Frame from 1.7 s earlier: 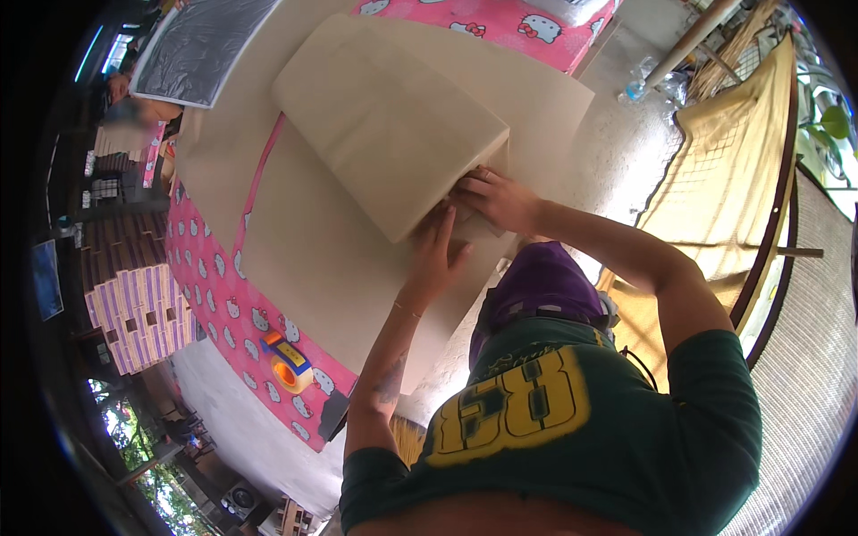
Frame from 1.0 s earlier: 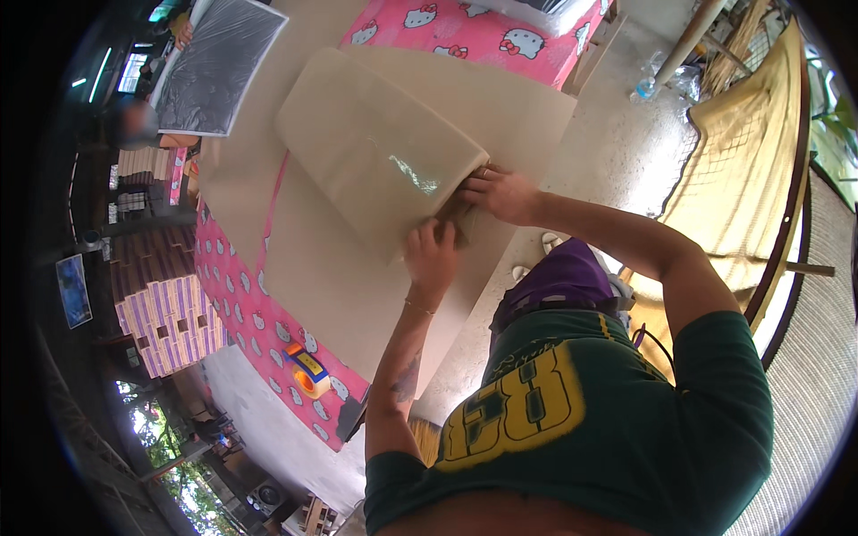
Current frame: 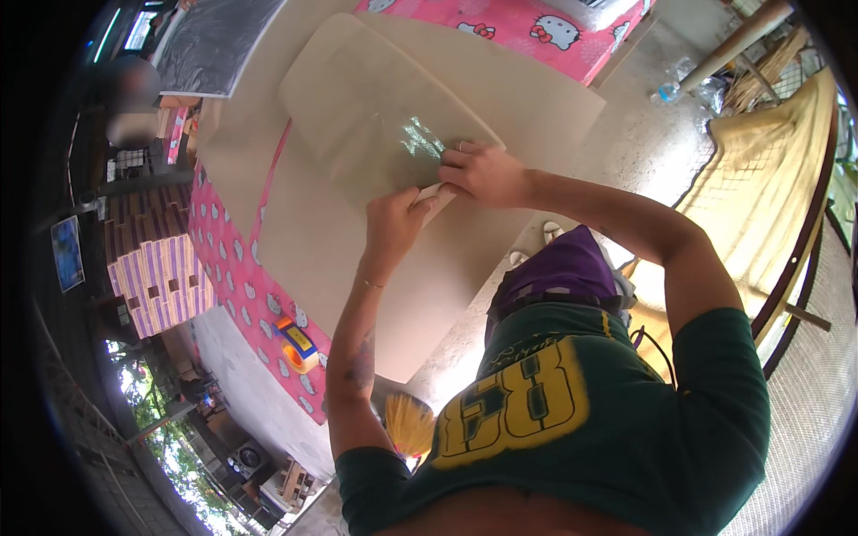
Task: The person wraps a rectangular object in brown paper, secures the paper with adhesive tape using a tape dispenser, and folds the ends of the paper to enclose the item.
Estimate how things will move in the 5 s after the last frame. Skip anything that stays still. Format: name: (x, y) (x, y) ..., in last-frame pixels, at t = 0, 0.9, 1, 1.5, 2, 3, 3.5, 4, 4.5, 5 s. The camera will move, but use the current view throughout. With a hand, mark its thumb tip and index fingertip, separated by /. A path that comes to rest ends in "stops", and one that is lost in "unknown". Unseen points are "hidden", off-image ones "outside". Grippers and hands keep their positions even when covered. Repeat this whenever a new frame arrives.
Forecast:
brown paper-wrapped package: (389, 114) (387, 115) (383, 119) (378, 134) (376, 137) (398, 131) (389, 139) (396, 131) (388, 117) (375, 123)
orange and blue tape dispenser: (296, 346) (296, 346) (296, 346) (288, 341) (278, 233) (381, 210) (338, 258) (282, 254) (370, 225) (459, 111)
left hand: (432, 201)/(422, 200) (427, 188)/(381, 168) (429, 192)/(368, 166) (294, 318)/(270, 332) (281, 246)/(272, 220) (395, 191)/(399, 164) (351, 246)/(349, 230) (282, 239)/(279, 225) (345, 240)/(344, 210) (432, 112)/(439, 78)
right hand: (448, 196)/(451, 178) (452, 187)/(478, 125) (452, 189)/(478, 127) (452, 184)/(480, 124) (454, 179)/(506, 121) (450, 178)/(494, 126) (454, 173)/(473, 131) (485, 146)/(493, 118) (500, 143)/(496, 126) (505, 134)/(502, 127)

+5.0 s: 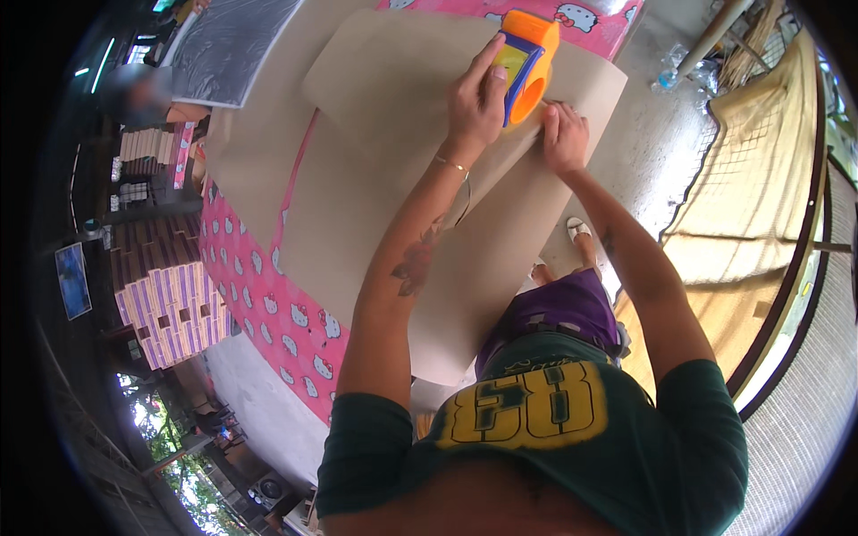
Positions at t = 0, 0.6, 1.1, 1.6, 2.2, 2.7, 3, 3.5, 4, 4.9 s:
brown paper-wrapped package: (416, 105) (423, 106) (414, 101) (426, 111) (434, 99) (426, 106) (416, 101) (294, 38) (292, 22) (264, 74)
orange and blue tape dispenser: (523, 70) (407, 198) (546, 43) (354, 265) (332, 217) (330, 288) stops
left hand: (494, 74)/(497, 45) (389, 217)/(384, 183) (522, 53)/(522, 27) (340, 273)/(334, 254) (336, 230)/(317, 222) (348, 212)/(325, 214) (350, 127)/(366, 124) (301, 118)/(273, 123) (275, 104)/(252, 113) (235, 158)/(220, 174)
right hand: (548, 109)/(541, 105) (551, 111)/(544, 107) (551, 109)/(544, 107) (557, 104)/(551, 107) (567, 94)/(564, 101) (442, 45)/(451, 40) (421, 48)/(435, 41) outside outside (319, 27)/outside

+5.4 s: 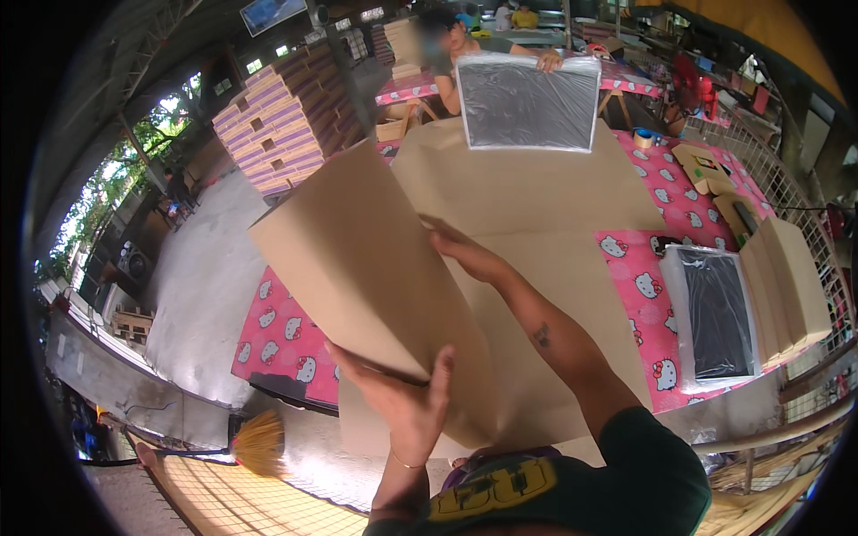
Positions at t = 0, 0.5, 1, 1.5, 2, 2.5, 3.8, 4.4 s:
brown paper-wrapped package: (379, 288) (413, 259) (469, 263) (518, 236) (552, 308) (540, 343) (547, 342) (549, 343)
left hand: (444, 353)/(329, 338) (359, 334)/(329, 305) (420, 340)/(397, 310) (459, 274)/(440, 235) (494, 280)/(499, 257) (481, 338)/(499, 324) (493, 320)/(500, 309) (473, 385)/(477, 378)
right hand: (433, 235)/(422, 223) (491, 284)/(501, 236) (545, 310)/(552, 253) (591, 269)/(590, 222) (615, 316)/(624, 293) (572, 391)/(568, 372) (524, 393)/(543, 379) (526, 399)/(542, 385)

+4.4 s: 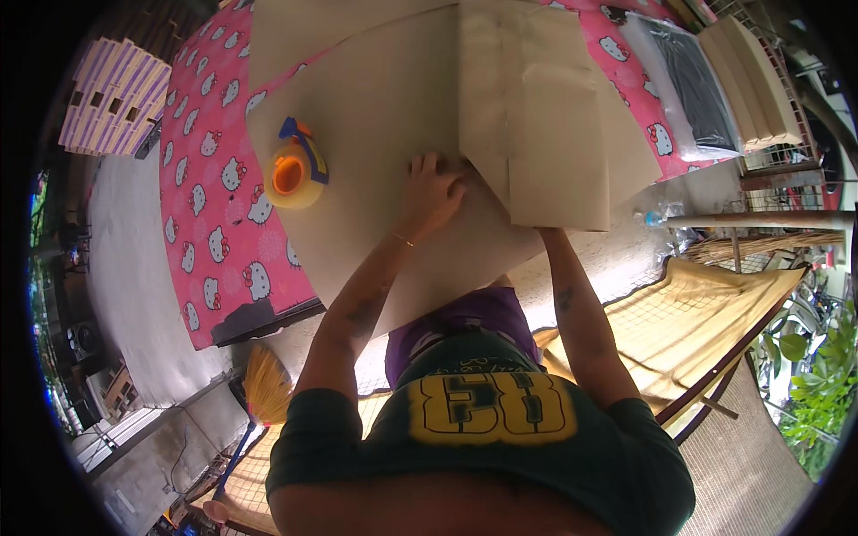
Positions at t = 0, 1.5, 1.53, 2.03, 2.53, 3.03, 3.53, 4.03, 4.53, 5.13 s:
brown paper-wrapped package: (534, 114) (531, 115) (524, 114) (532, 109) (528, 106) (528, 107) (514, 108) (525, 108) (522, 106) (538, 101)
left hand: (463, 188)/(463, 177) (595, 219)/(582, 196) (587, 217)/(575, 195) (588, 242)/(583, 220) (554, 193)/(542, 179) (529, 199)/(537, 185) (527, 203)/(528, 191) (544, 202)/(543, 186) (540, 229)/(544, 219) (471, 133)/(482, 151)
right hand: (522, 186)/(533, 166) (603, 169)/(579, 140) (600, 173)/(578, 140) (568, 169)/(573, 134) (566, 175)/(597, 133) (562, 204)/(567, 179) (549, 228)/(543, 211) (587, 145)/(561, 154) (551, 218)/(529, 223) (480, 128)/(474, 123)

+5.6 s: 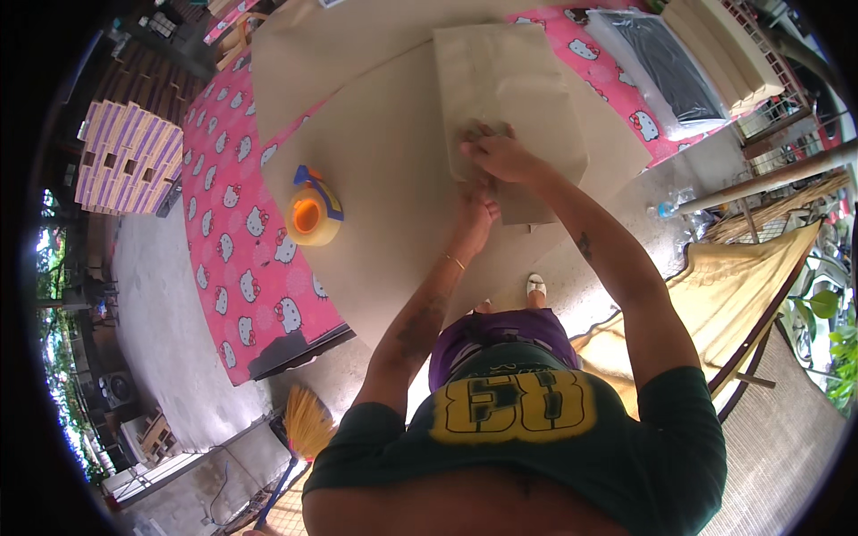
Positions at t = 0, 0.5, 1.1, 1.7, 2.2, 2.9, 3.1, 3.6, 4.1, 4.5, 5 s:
brown paper-wrapped package: (509, 118) (525, 118) (519, 134) (511, 141) (513, 139) (516, 131) (518, 125) (520, 126) (521, 144) (520, 135) (522, 146)
left hand: (492, 184)/(506, 187) (527, 152)/(526, 151) (496, 51)/(488, 31) (457, 48)/(449, 61) (455, 98)/(447, 118) (496, 60)/(480, 34) (506, 45)/(489, 23) (516, 74)/(500, 49) (523, 117)/(509, 85) (525, 115)/(511, 85) (541, 79)/(529, 53)
right hand: (469, 153)/(469, 152) (530, 90)/(526, 79) (512, 49)/(507, 29) (550, 46)/(549, 48) (571, 106)/(573, 97) (547, 55)/(552, 31) (513, 45)/(511, 25) (517, 73)/(508, 51) (524, 117)/(517, 89) (531, 112)/(521, 86) (559, 62)/(560, 61)

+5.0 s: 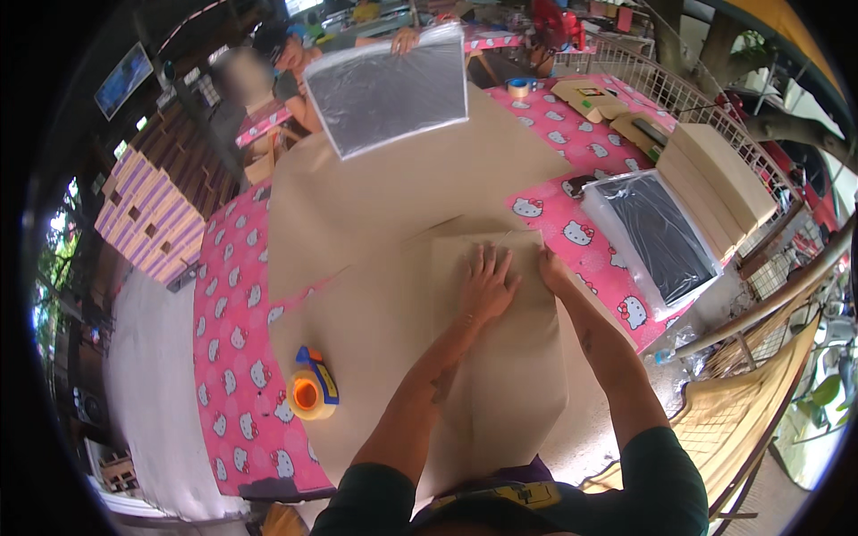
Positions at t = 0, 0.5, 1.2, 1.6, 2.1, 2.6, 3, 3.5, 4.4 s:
brown paper-wrapped package: (499, 342) (500, 340) (495, 353) (487, 352) (490, 351) (489, 353) (488, 340) (489, 319) (495, 318)
left hand: (518, 278)/(507, 249) (518, 275)/(507, 247) (511, 255)/(506, 234) (500, 262)/(491, 233) (495, 348)/(493, 313) (472, 415)/(482, 379) (463, 410)/(484, 383) (466, 384)/(486, 356) (475, 425)/(483, 392)
right hand: (539, 247)/(541, 241) (556, 313)/(556, 302) (550, 300)/(563, 270) (511, 281)/(509, 253) (510, 361)/(508, 327) (508, 414)/(508, 369) (514, 412)/(506, 369) (525, 381)/(532, 344) (520, 407)/(513, 387)

